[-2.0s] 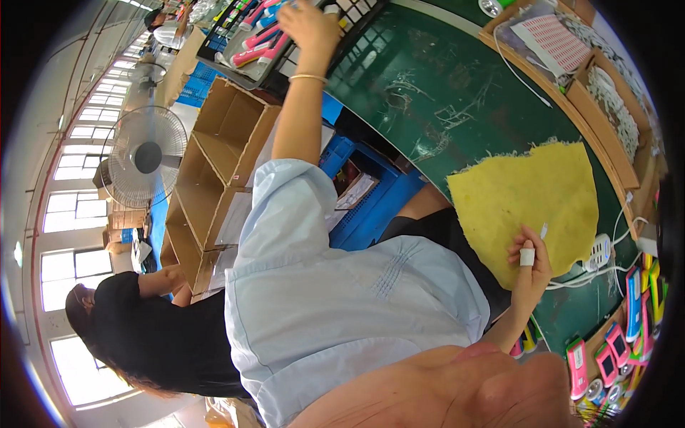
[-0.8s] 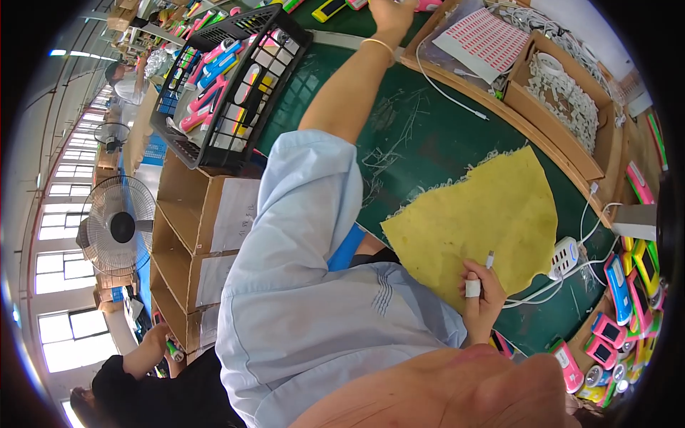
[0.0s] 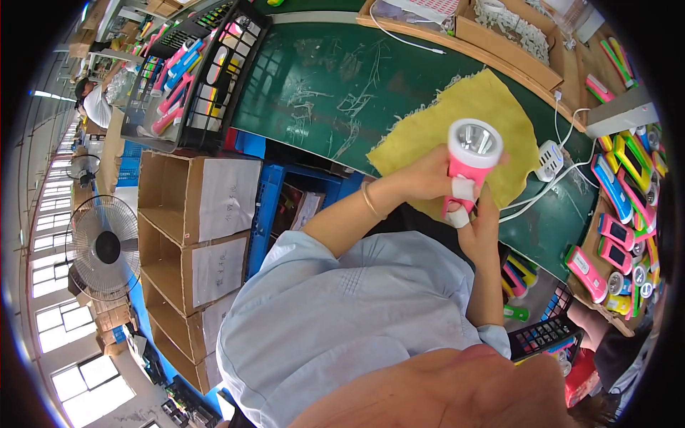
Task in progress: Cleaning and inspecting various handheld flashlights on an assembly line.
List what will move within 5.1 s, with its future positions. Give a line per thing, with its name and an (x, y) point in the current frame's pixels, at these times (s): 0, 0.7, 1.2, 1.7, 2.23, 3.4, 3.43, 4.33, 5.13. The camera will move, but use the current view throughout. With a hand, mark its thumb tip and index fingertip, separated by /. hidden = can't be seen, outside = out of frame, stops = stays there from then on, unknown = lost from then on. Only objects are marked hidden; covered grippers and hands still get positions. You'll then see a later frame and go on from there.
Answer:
pink and green flashlight: (467, 177) (466, 151) (468, 105) (471, 150) (471, 160) (465, 167) (464, 165) (438, 131) (466, 159)
white charging cable: (516, 214) (531, 203) (550, 185) (554, 178) (533, 199) (544, 188) (544, 187) (548, 183) (527, 204)
left hand: (478, 182)/(490, 147) (482, 125)/(486, 128) (492, 110)/(461, 59) (485, 115)/(488, 129) (479, 167)/(492, 148) (476, 190)/(479, 136) (476, 189)/(478, 136) (456, 118)/(452, 112) (437, 83)/(477, 117)
right hand: (455, 191)/(471, 170) (493, 190)/(483, 184) (519, 186)/(507, 187) (485, 185)/(484, 175) (445, 215)/(474, 177) (507, 191)/(499, 193) (509, 189)/(500, 191) (512, 186)/(507, 158) (461, 163)/(456, 150)

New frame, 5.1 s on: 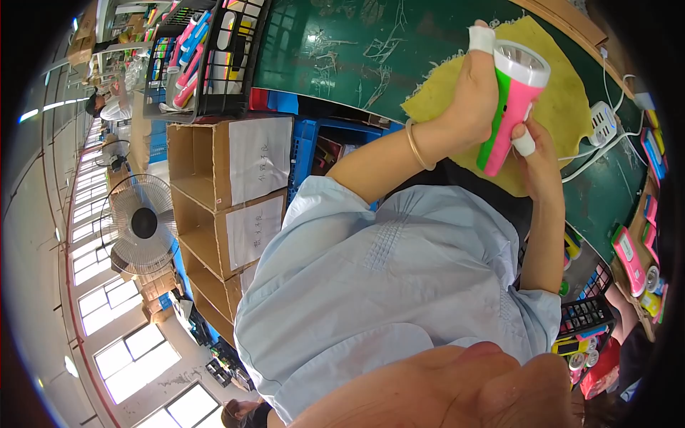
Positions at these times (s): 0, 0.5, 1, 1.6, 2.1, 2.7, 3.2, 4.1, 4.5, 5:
pink and green flashlight: (510, 112) (506, 105) (515, 94) hidden hidden hidden hidden hidden hidden hidden
blue and pink flashlight: hidden hidden hidden outside outside (490, 122) (520, 108) (511, 120) (500, 50) (514, 97)
white charging cable: (576, 171) (579, 169) (583, 165) (563, 189) (563, 189) (552, 171) (579, 171) (575, 174) (539, 185) (531, 189)
left hand: (467, 24)/(519, 65) (448, 29)/(517, 63) (463, 11)/(537, 65) outside outside (504, 111)/(510, 93) (544, 79)/(544, 83) (526, 85)/(539, 98) (518, 49)/outside (531, 69)/(534, 78)
right hand: (505, 117)/(499, 102) (519, 105)/(504, 98) (527, 121)/(503, 104) unknown

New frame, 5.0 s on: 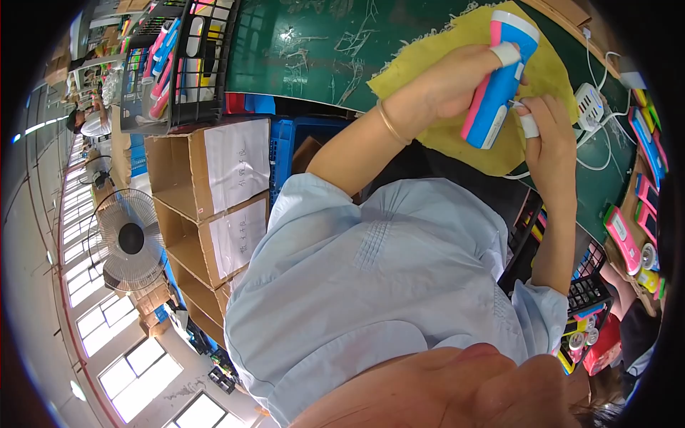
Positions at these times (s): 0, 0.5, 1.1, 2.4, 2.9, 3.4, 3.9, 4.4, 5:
blue and pink flashlight: (498, 83) (500, 78) (493, 76) (489, 98) (498, 102) (509, 98) (499, 103) (499, 101) (505, 116)
white charging cable: (518, 175) (515, 176) (554, 166) (576, 149) (517, 175) (585, 179) (574, 150) (564, 157) (579, 149)
left hand: (516, 55)/(519, 64) (516, 41)/(521, 57) (463, 12)/(506, 43) (515, 90)/(505, 78) (517, 130)/(506, 72) (523, 127)/(502, 70) (510, 84)/(509, 62) (470, 25)/(506, 56) (526, 155)/(523, 114)
right hand: (530, 115)/(529, 103) (527, 163)/(530, 157) (484, 189)/(481, 168) (532, 147)/(523, 152) (531, 122)/(529, 118) (528, 109)/(531, 111) (517, 128)/(513, 104) (496, 125)/(488, 108) (537, 123)/(535, 96)

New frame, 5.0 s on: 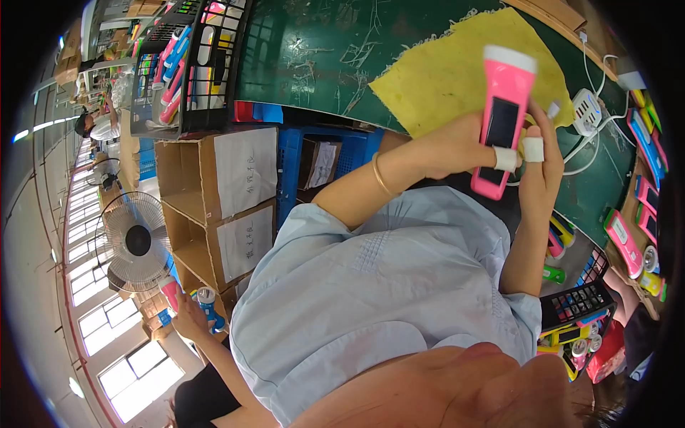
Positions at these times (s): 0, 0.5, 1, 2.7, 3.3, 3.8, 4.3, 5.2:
blue and pink flashlight: (501, 123) (481, 154) (464, 145) hidden hidden hidden hidden hidden
green and yellow flashlight: hidden hidden hidden outside outside outside outside (553, 142)
white charging cable: (576, 152) (561, 159) (553, 162) (553, 173) stops
left hand: (521, 160)/(519, 120) (480, 198)/(472, 165) (457, 180)/(466, 191) outside outside outside outside (456, 170)/(471, 192)
right hand: (532, 129)/(530, 102) (493, 126)/(505, 116) (502, 112)/(499, 104) (631, 213)/(630, 196) (420, 338)/(425, 328) (396, 355)/(402, 348) (490, 296)/(491, 284) (510, 157)/(522, 134)

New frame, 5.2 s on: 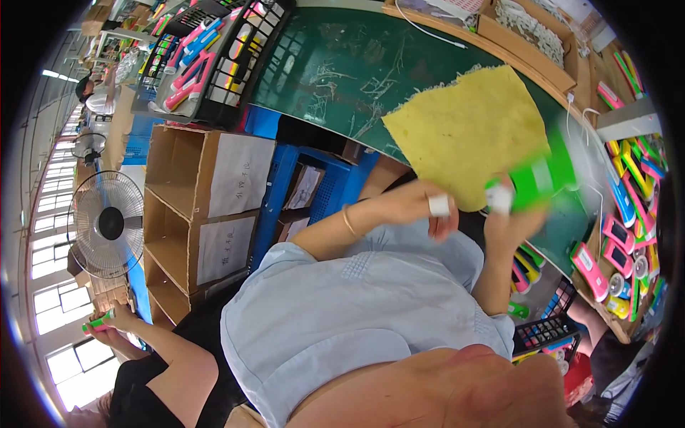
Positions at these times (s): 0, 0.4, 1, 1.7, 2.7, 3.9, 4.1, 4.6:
green and yellow flashlight: (532, 182) (458, 165) (475, 160) (473, 126) (462, 118) (468, 155) (482, 151) (467, 155)
white charging cable: (527, 213) (527, 213) (527, 213) (527, 213) (527, 213) (547, 197) (555, 195) (527, 208)
left hand: (451, 199)/(458, 222) (472, 147)/(479, 147) (490, 132)/(499, 141) (489, 126)/(465, 87) (475, 103)/(474, 104) (481, 124)/(488, 137) (499, 130)/(497, 128) (445, 95)/(487, 123)
right hand: (497, 191)/(508, 175) (454, 230)/(462, 221) (450, 249)/(453, 232) (565, 237)/(568, 226) (621, 285)/(619, 262) (495, 182)/(497, 176) (505, 190)/(499, 181) (467, 235)/(459, 211)

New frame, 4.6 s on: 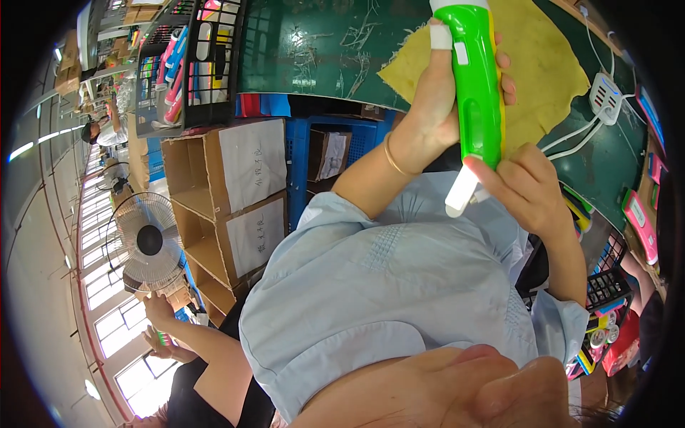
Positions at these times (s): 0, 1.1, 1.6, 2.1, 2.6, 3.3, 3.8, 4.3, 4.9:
green and yellow flashlight: (476, 86) (464, 101) (470, 137) (498, 114) (499, 109) (462, 66) (503, 86) (511, 76) (493, 81)
white charging cable: (567, 144) (534, 149) (577, 139) (588, 132) (592, 131) (547, 155) (580, 143) (582, 140) (586, 128)
left hand: (426, 18)/(492, 41) (447, 52)/(493, 62) (440, 87)/(519, 106) (520, 144)/(504, 85) (517, 132)/(492, 84) (499, 76)/(462, 31) (462, 3)/(511, 27) (470, 3)/(517, 35) (414, 4)/(497, 29)
right hand: (498, 188)/(480, 160) (564, 157)/(556, 134) (552, 163)/(539, 158) (545, 142)/(538, 152) (526, 125)/(525, 128) (576, 148)/(568, 120) (506, 109)/(499, 89) (504, 101)/(492, 77) (510, 94)/(506, 79)

